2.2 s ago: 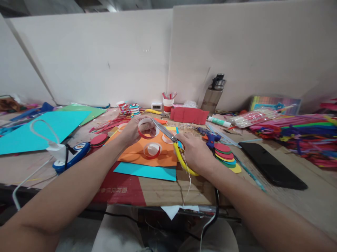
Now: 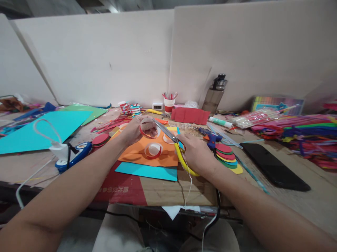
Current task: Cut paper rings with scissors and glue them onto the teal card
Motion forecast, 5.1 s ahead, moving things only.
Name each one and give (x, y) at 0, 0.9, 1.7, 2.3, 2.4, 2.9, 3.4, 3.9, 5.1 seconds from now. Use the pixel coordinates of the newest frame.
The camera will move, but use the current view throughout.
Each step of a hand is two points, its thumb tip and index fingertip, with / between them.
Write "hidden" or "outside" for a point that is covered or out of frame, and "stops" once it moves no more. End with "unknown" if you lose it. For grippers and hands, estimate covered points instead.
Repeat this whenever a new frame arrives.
left hand: (158, 124)/(156, 126) (159, 122)/(155, 125) (158, 122)/(154, 123) (156, 121)/(154, 122) (156, 120)/(152, 120) (157, 122)/(154, 124) stops

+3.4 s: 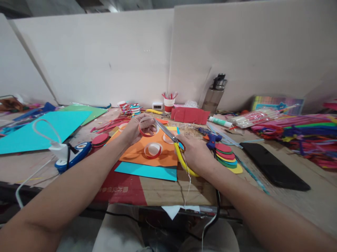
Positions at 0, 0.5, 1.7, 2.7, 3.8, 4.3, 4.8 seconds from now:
yellow-handled scissors: (175, 141) (175, 140) (175, 141) (176, 140) (176, 141) (182, 133) (173, 124)
left hand: (156, 120)/(153, 122) (158, 123)/(154, 124) (158, 124)/(154, 125) (158, 123)/(154, 124) (158, 124)/(154, 127) (151, 125)/(148, 123) (151, 125)/(150, 123)
right hand: (179, 147)/(175, 141) (179, 147)/(173, 138) (180, 147)/(174, 139) (178, 146)/(174, 137) (179, 147)/(173, 138) (174, 138)/(176, 136) (160, 130)/(167, 124)

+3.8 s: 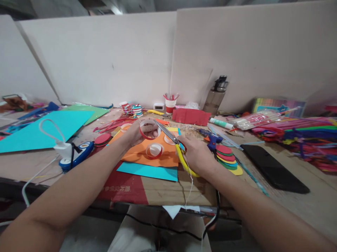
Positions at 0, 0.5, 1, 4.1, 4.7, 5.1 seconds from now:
yellow-handled scissors: (177, 141) (183, 134) (175, 126) (171, 137) stops
red and white paper ring: (150, 129) (154, 129) (150, 122) (148, 118) (146, 117) (144, 121)
left hand: (160, 126)/(156, 128) (153, 126)/(150, 123) (152, 126)/(151, 124) (151, 115)/(145, 116) stops
right hand: (180, 148)/(174, 139) (175, 139)/(177, 137) (161, 131)/(168, 125) (165, 141)/(167, 144) (166, 141)/(167, 144) (168, 141)/(168, 142)

